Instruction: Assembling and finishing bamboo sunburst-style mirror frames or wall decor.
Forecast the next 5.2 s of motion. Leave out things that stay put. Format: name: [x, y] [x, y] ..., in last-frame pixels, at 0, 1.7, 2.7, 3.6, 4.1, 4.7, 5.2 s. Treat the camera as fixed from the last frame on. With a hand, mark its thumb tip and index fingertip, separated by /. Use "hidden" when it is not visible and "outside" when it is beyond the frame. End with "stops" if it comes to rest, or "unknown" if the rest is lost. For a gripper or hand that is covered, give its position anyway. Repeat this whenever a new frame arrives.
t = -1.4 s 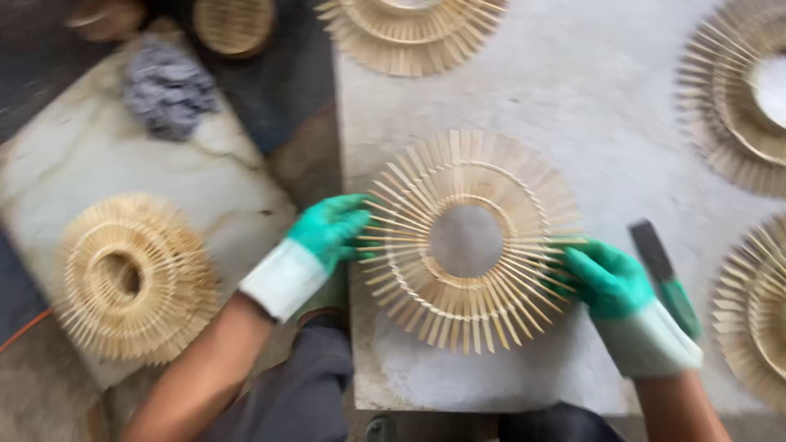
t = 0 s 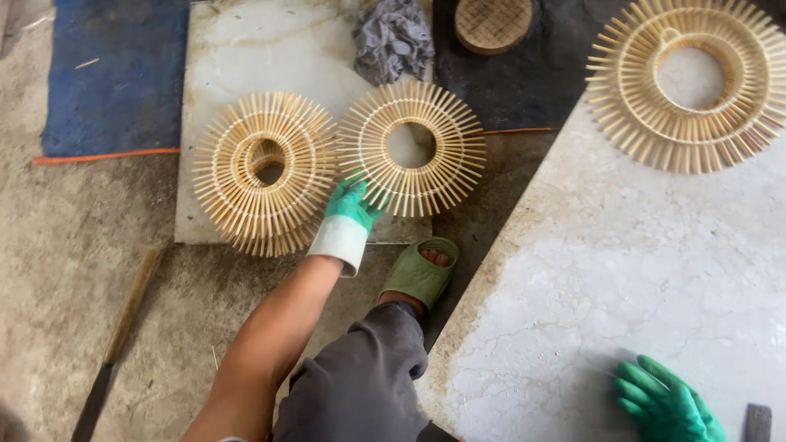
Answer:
bamboo sunburst frame: [410, 146] [575, 216] [714, 290] [714, 290] [714, 290] hidden hidden
bamboo sunburst frame with hanging loop: [690, 80] [734, 110] outside outside outside hidden hidden
bamboo sunburst frame: [267, 163] [267, 163] [267, 163] [312, 265] [294, 189] outside [660, 435]
left hand: [363, 181]/[361, 171] [408, 252]/[417, 238] [543, 171]/[534, 153] [337, 310]/[330, 260] [335, 255]/[335, 198] [556, 434]/[603, 423] outside/[611, 423]
right hand: [687, 382]/[652, 364] [768, 147]/[762, 144] outside outside outside outside outside/[561, 441]

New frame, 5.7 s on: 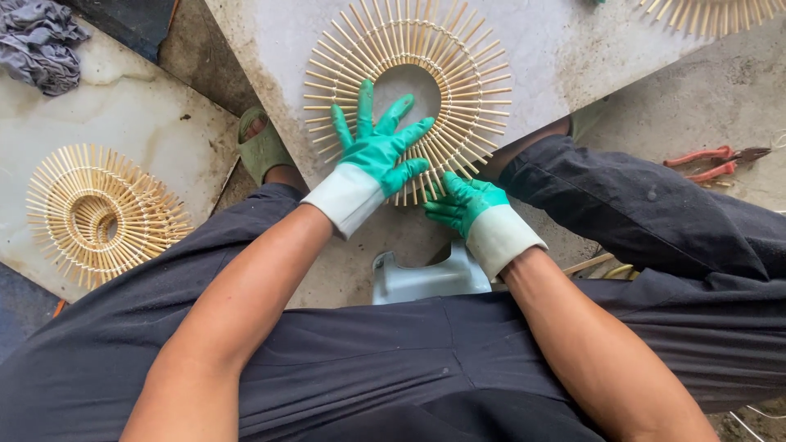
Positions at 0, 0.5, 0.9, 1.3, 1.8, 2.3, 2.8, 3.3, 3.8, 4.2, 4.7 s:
left hand: [424, 168]/[427, 126] [408, 154]/[415, 122] [412, 160]/[415, 127] [407, 163]/[416, 130] [395, 166]/[409, 137] [415, 164]/[421, 133] [417, 167]/[421, 133] [409, 170]/[415, 141] [400, 163]/[413, 136] [417, 166]/[421, 126] [415, 158]/[417, 127]

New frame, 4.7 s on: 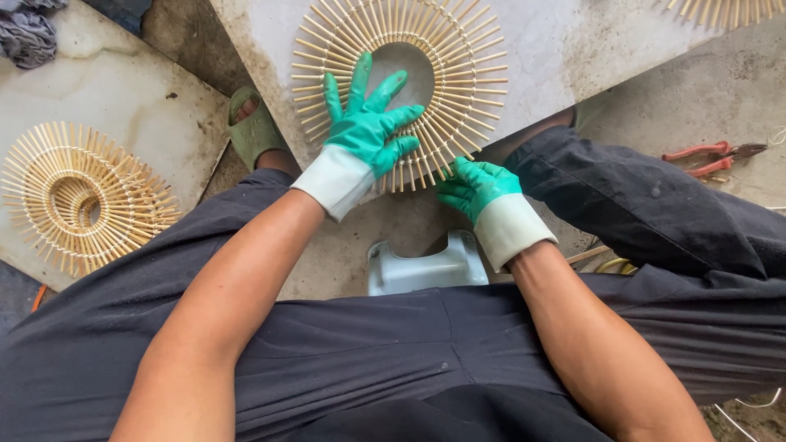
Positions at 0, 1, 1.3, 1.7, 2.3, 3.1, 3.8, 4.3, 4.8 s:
bamboo sunburst frame: [399, 79] [405, 85] [404, 91] [408, 89] [408, 86] [398, 95] [403, 93] stops
left hand: [416, 146]/[418, 116] [408, 154]/[418, 124] [406, 158]/[416, 132] [416, 160]/[413, 134] [420, 154]/[419, 132] [399, 158]/[408, 134] [417, 162]/[407, 138] [401, 159]/[408, 137] [415, 162]/[419, 130]
right hand: [461, 160]/[452, 161] [453, 170]/[445, 175] [459, 164]/[450, 164] [460, 164]/[449, 167] [440, 184]/[434, 180] [461, 165]/[452, 170] [450, 177]/[444, 182] [452, 174]/[443, 176] [450, 171]/[443, 173]

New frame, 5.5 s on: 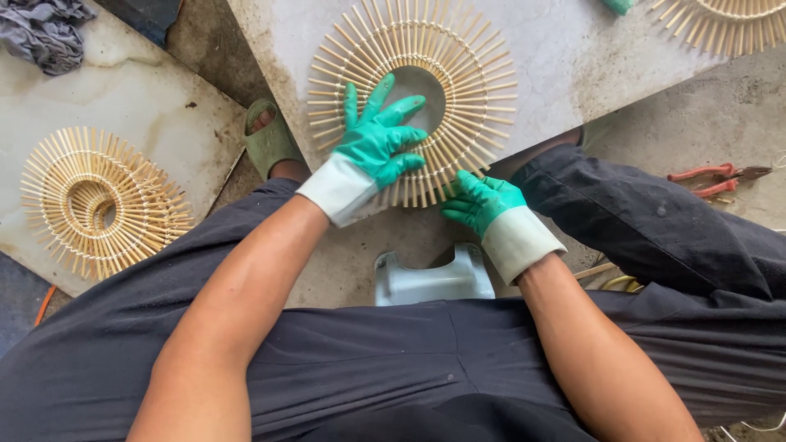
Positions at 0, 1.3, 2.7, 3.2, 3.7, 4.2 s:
right hand: [465, 174]/[456, 174] [468, 174]/[460, 178] [450, 189]/[444, 189] [460, 177]/[457, 177] stops

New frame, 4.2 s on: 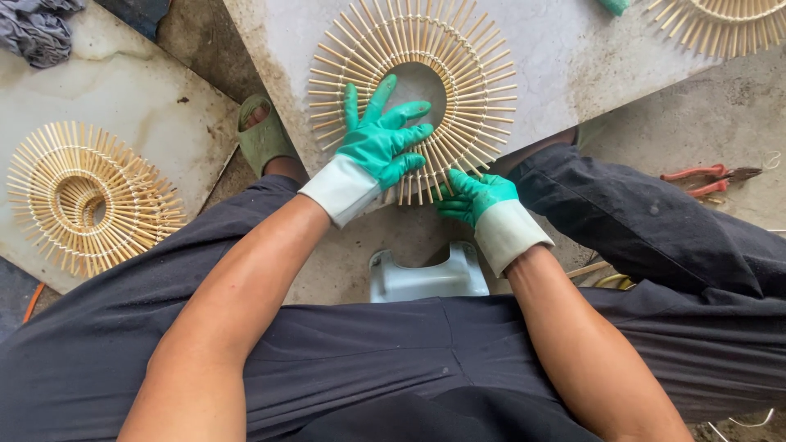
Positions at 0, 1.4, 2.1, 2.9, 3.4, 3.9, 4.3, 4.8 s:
bamboo sunburst frame: [413, 97] [405, 99] [405, 101] [408, 102] [410, 96] [406, 120] [386, 136] [396, 115]
green-handled knife: [613, 6] [613, 6] [613, 6] [613, 6] [613, 6] [613, 6] outside outside
left hand: [418, 165]/[429, 133] [410, 162]/[419, 138] [402, 162]/[415, 141] [415, 171]/[424, 141] [420, 163]/[417, 125] [334, 90]/[319, 24] [383, 132]/[366, 62] [377, 121]/[333, 53]
right hand: [454, 172]/[450, 172] [456, 178]/[449, 180] [456, 173]/[452, 180] [454, 175]/[445, 176] [457, 170]/[453, 191] [537, 90]/[552, 66] [485, 28]/[500, 32] [441, 55]/[438, 77]

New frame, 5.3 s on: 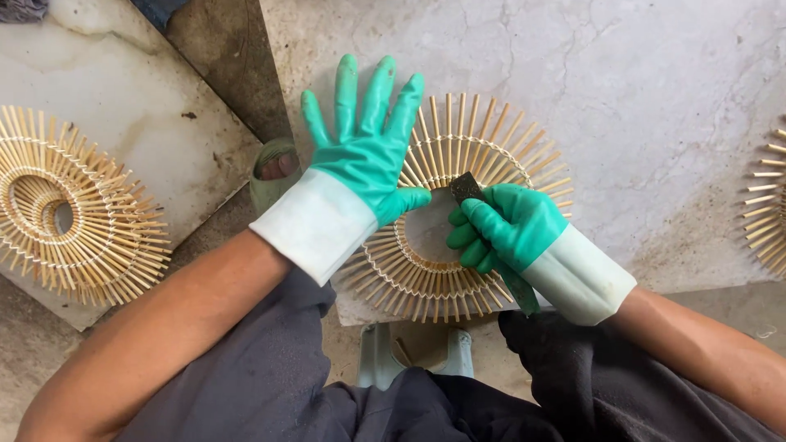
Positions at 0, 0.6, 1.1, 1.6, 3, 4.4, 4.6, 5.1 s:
green-handled knife: [495, 243] [492, 247] [507, 242] [504, 236] [501, 236] [498, 236] [505, 230] [507, 228]
right hand: [470, 207]/[458, 227] [469, 237]/[461, 244] [473, 205]/[463, 223] [468, 202]/[455, 220] [460, 197]/[459, 224] [462, 202]/[455, 225] [468, 193]/[458, 219] [468, 190]/[459, 218]

